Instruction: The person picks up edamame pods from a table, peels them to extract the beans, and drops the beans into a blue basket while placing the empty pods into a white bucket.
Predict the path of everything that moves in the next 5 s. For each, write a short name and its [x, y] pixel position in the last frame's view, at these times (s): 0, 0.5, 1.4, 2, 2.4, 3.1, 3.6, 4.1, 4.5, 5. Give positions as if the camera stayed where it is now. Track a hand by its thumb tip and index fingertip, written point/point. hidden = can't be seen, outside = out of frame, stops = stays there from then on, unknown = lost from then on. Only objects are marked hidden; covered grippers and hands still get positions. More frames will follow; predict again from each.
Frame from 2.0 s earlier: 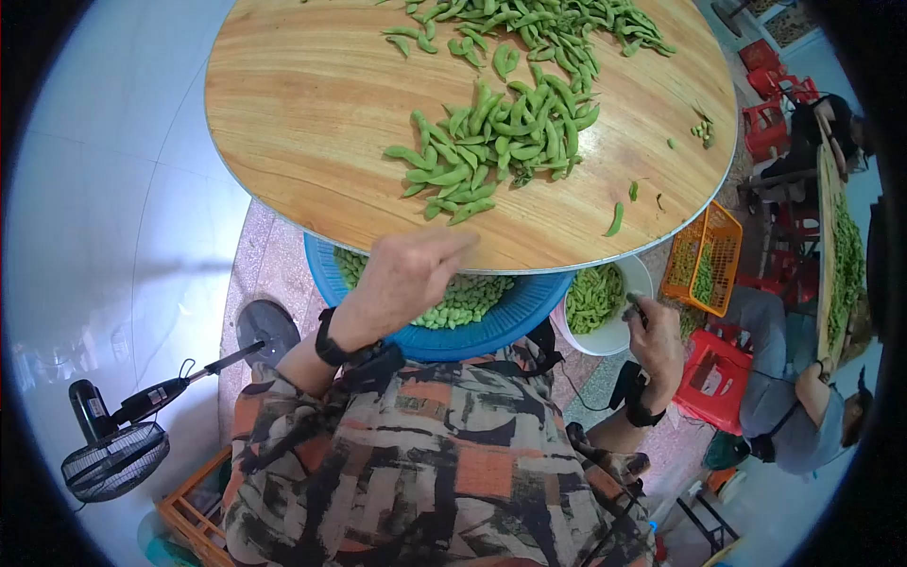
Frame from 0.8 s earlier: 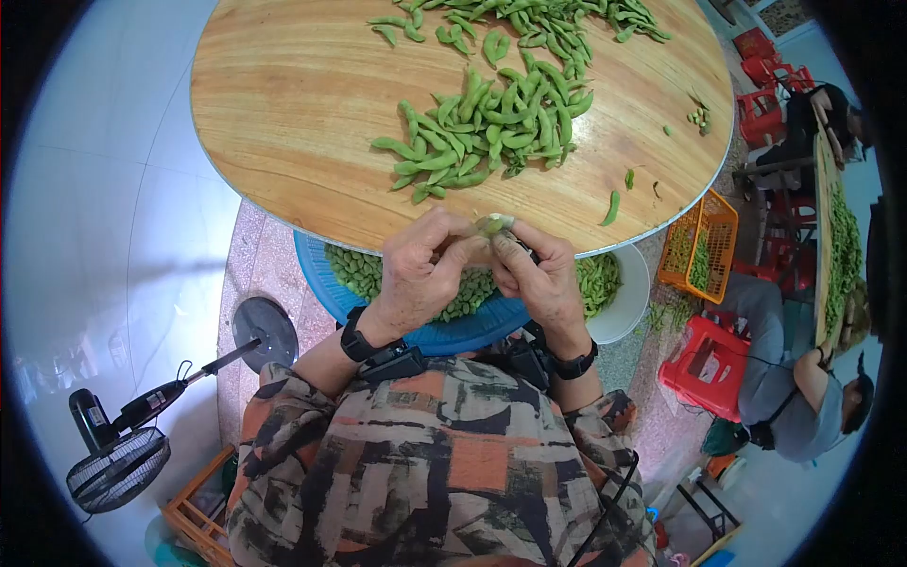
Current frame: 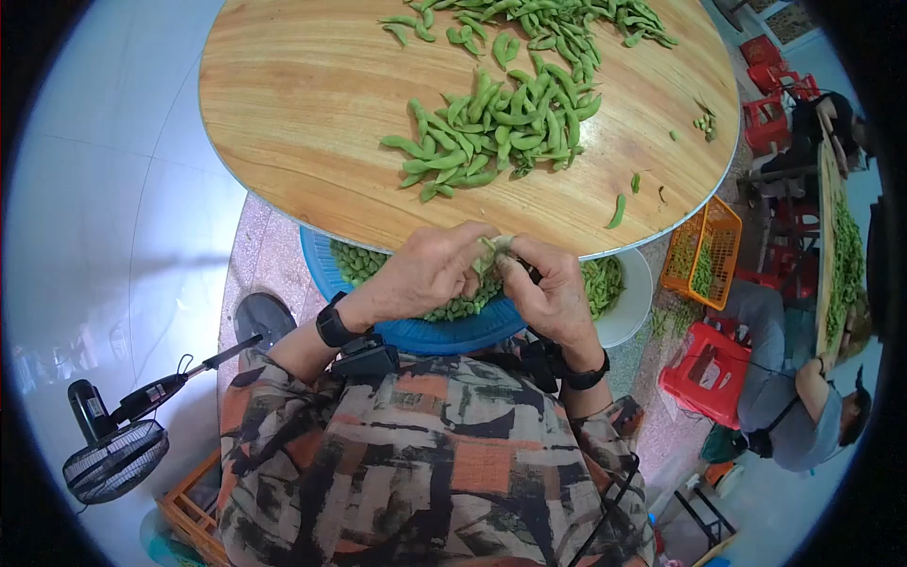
green edamame pod: [489, 252] [480, 231] [488, 240] [528, 257] hidden hidden hidden hidden hidden hidden
green edamame pod: hidden hidden hidden hidden hidden [501, 201] [494, 220] [475, 213] [551, 230] hidden
green edamame pod: hidden hidden hidden hidden hidden hidden hidden hidden [439, 206] [460, 192]
left hand: [484, 252]/[493, 243] [464, 234]/[492, 223] [482, 265]/[495, 248] [473, 276]/[489, 271] [461, 190]/[470, 172] [488, 222]/[483, 210] [490, 234]/[496, 213] [467, 214]/[497, 206] [480, 266]/[506, 258] [478, 172]/[473, 162]
right hand: [504, 268]/[499, 259] [492, 252]/[493, 237] [507, 254]/[498, 223] [541, 263]/[538, 230] [643, 275]/[644, 259] [512, 212]/[495, 207] [512, 246]/[507, 229] [481, 244]/[487, 226] [559, 244]/[559, 225] [622, 266]/[619, 248]

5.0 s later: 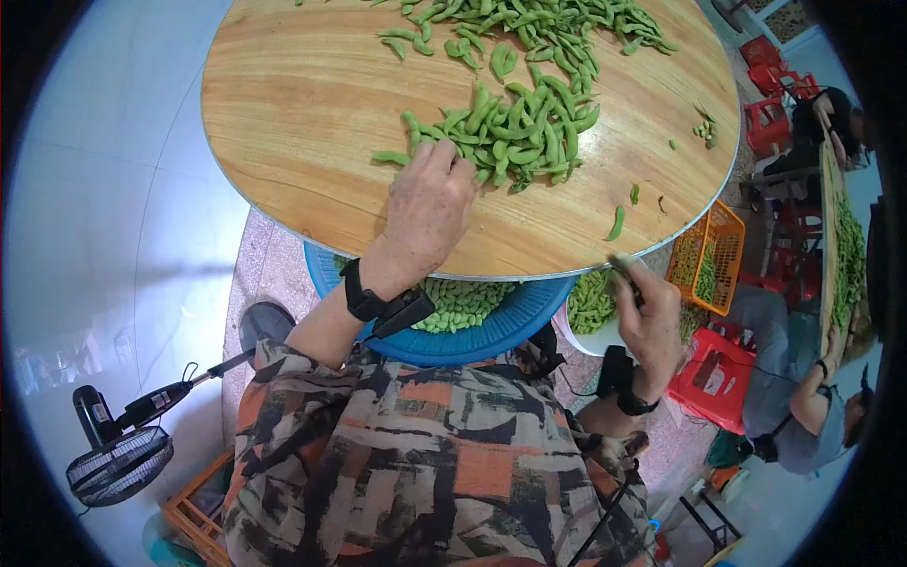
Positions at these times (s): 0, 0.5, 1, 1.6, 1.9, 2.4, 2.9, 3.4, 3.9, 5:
green edamame pod: [458, 208] [478, 195] [496, 234] [493, 253] [488, 254] [486, 252] hidden hidden hidden hidden
small green edamame pod: hidden hidden hidden [435, 220] [435, 220] [435, 220] [435, 220] [474, 225] [500, 243] [504, 240]
left hand: [476, 187]/[471, 178] [477, 205]/[472, 190] [487, 245]/[481, 234] [488, 260]/[487, 246] [474, 242]/[483, 237] [469, 239]/[486, 244] [454, 296]/[466, 281] [454, 242]/[457, 231] [484, 244]/[490, 240] [490, 244]/[493, 250]
right hand: [620, 279]/[617, 261] [519, 228]/[509, 213] [509, 245]/[492, 228] [510, 273]/[499, 247] [494, 264]/[504, 226] [496, 272]/[498, 243] [610, 297]/[609, 272] [562, 269]/[555, 250] [505, 257]/[502, 233] [515, 259]/[503, 243]

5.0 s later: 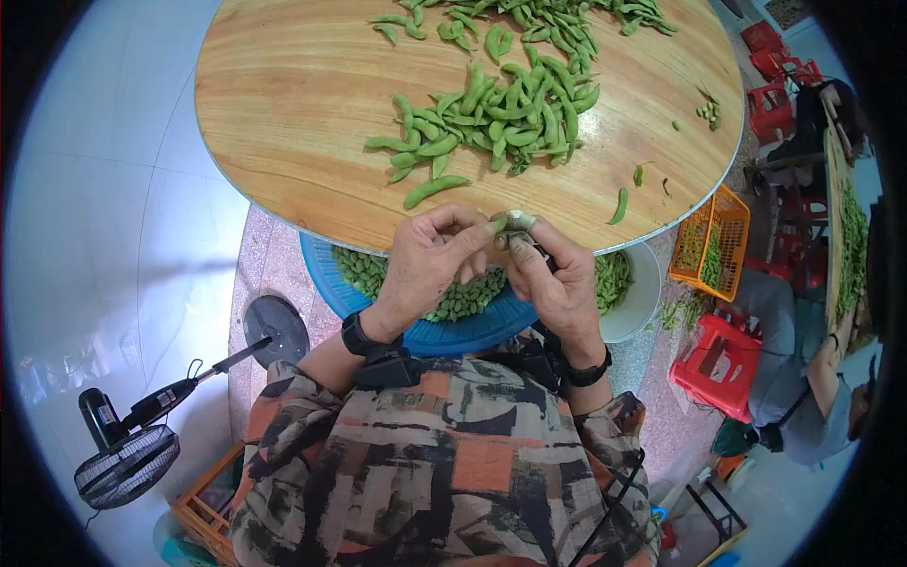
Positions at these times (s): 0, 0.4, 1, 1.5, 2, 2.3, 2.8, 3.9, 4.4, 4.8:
small green edamame pod: [500, 224] [502, 233] [511, 225] [514, 224] [514, 231] [514, 235] [520, 242] [496, 212] [495, 216] [504, 222]
left hand: [488, 229]/[491, 235] [484, 232]/[487, 235] [491, 230]/[493, 231] [491, 233]/[487, 224] [493, 243]/[489, 232] [493, 247]/[488, 234] [499, 244]/[497, 230] [481, 214]/[488, 218] [491, 225]/[493, 230] [494, 227]/[502, 219]
right hand: [514, 244]/[501, 228] [517, 242]/[498, 230] [518, 228]/[512, 203] [518, 239]/[498, 227] [520, 242]/[500, 227] [519, 242]/[499, 225] [521, 250]/[502, 237] [509, 240]/[518, 208] [510, 237]/[513, 202] [517, 233]/[523, 199]

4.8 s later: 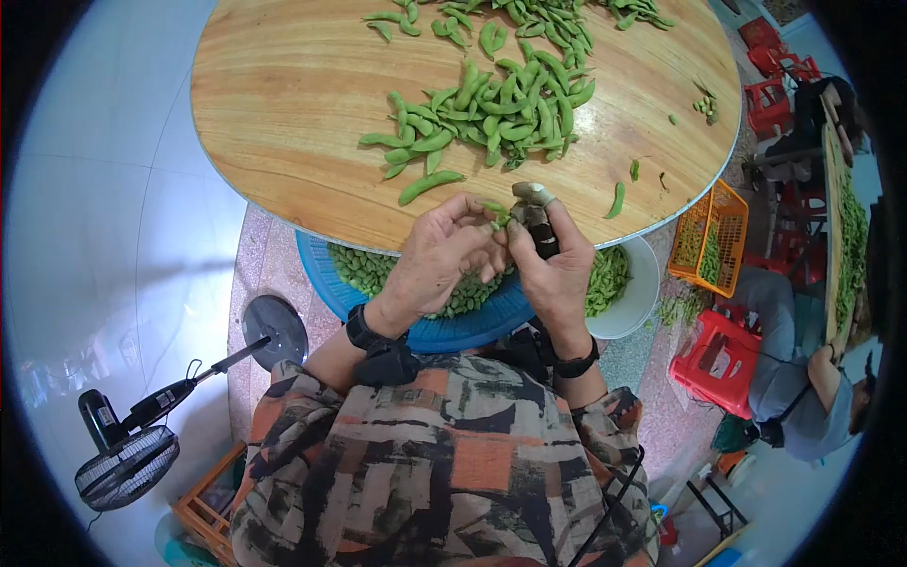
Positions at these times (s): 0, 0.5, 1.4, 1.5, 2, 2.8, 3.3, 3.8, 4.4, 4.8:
small green edamame pod: [497, 215] [498, 242] [499, 261] [501, 255] [497, 263] [498, 250] [497, 263] [490, 265] [492, 262] [617, 258]
left hand: [488, 222]/[497, 214] [480, 229]/[489, 216] [484, 240]/[485, 239] [489, 234]/[488, 234] [486, 237]/[486, 234] [487, 248]/[486, 259] [490, 262]/[486, 246] [482, 253]/[479, 241] [473, 243]/[482, 240] [423, 207]/[484, 236]
right hand: [512, 227]/[518, 193] [510, 253]/[519, 214] [508, 246]/[508, 205] [511, 243]/[512, 204] [508, 264]/[509, 214] [511, 242]/[496, 205] [501, 253]/[497, 210] [497, 249]/[504, 204] [503, 250]/[513, 202] [620, 265]/[624, 227]

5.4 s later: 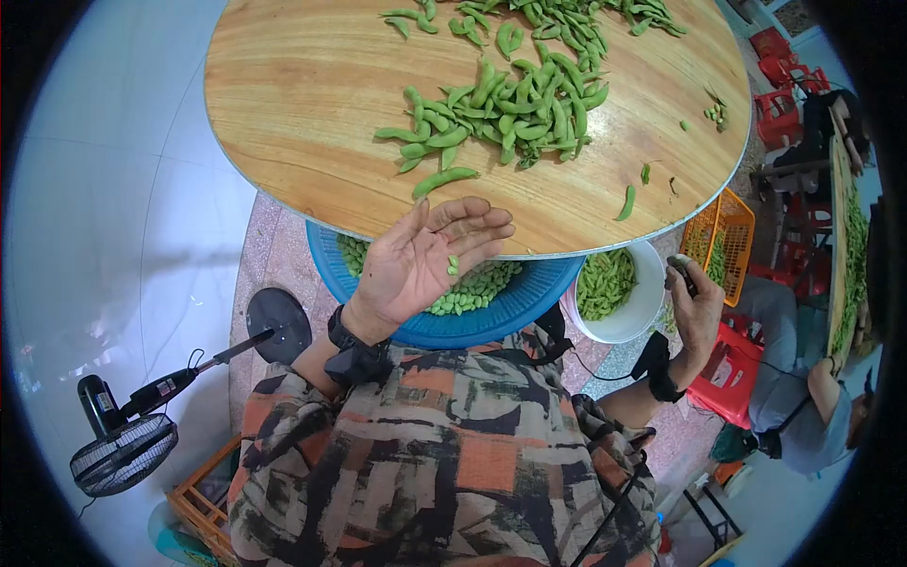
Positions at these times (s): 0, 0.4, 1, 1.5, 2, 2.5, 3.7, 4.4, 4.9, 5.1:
long green edamame pod: [444, 179] [444, 179] [446, 176] [507, 206] [504, 234] [507, 221] [499, 199] [488, 203] [506, 214] [551, 237]
left hand: [414, 192]/[483, 202] [421, 237]/[461, 235] [428, 194]/[429, 173] [483, 223]/[483, 216] [477, 240]/[484, 247] [496, 232]/[497, 229] [477, 200]/[496, 195] [492, 211]/[503, 198] [483, 224]/[504, 208] [490, 263]/[514, 240]
right hand: [673, 271]/[674, 264] [663, 263]/[663, 250] [622, 250]/[622, 229] [517, 228]/[496, 222] [521, 235]/[498, 230] [518, 252]/[511, 238] [510, 229]/[513, 201] [510, 224]/[506, 204] [523, 224]/[507, 213] [568, 244]/[553, 228]

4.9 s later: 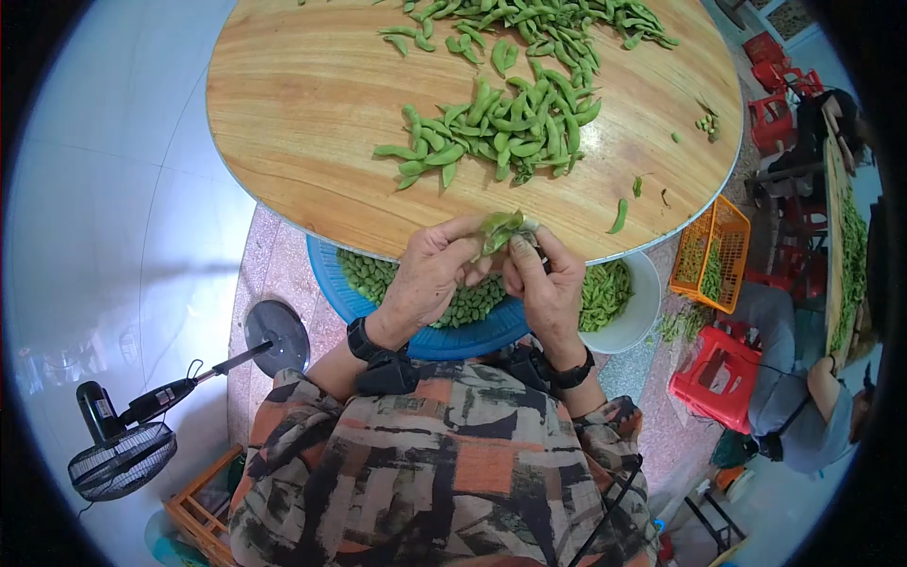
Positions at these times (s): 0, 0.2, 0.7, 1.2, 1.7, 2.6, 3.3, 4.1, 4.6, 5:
long green edamame pod: [500, 230] [544, 251] hidden hidden hidden hidden hidden hidden hidden hidden
green edamame pod: hidden hidden hidden [477, 201] [484, 229] [480, 212] [487, 213] hidden hidden hidden
green edamame pod: hidden hidden hidden [443, 172] [443, 172] [443, 172] [443, 172] [451, 163] [489, 204] [494, 233]
left hand: [479, 239]/[498, 223] [485, 277]/[508, 255] [444, 164]/[441, 147] [468, 219]/[461, 208] [483, 237]/[480, 214] [467, 212]/[490, 201] [477, 217]/[505, 194] [438, 174]/[430, 161] [478, 223]/[472, 210] [479, 246]/[479, 220]
right hand: [517, 239]/[501, 228] [561, 257]/[546, 243] [647, 290]/[642, 269] [490, 219]/[476, 221] [495, 238]/[481, 234] [487, 237]/[488, 225] [502, 225]/[501, 204] [670, 283]/[670, 269] [502, 221]/[484, 215] [515, 230]/[501, 237]

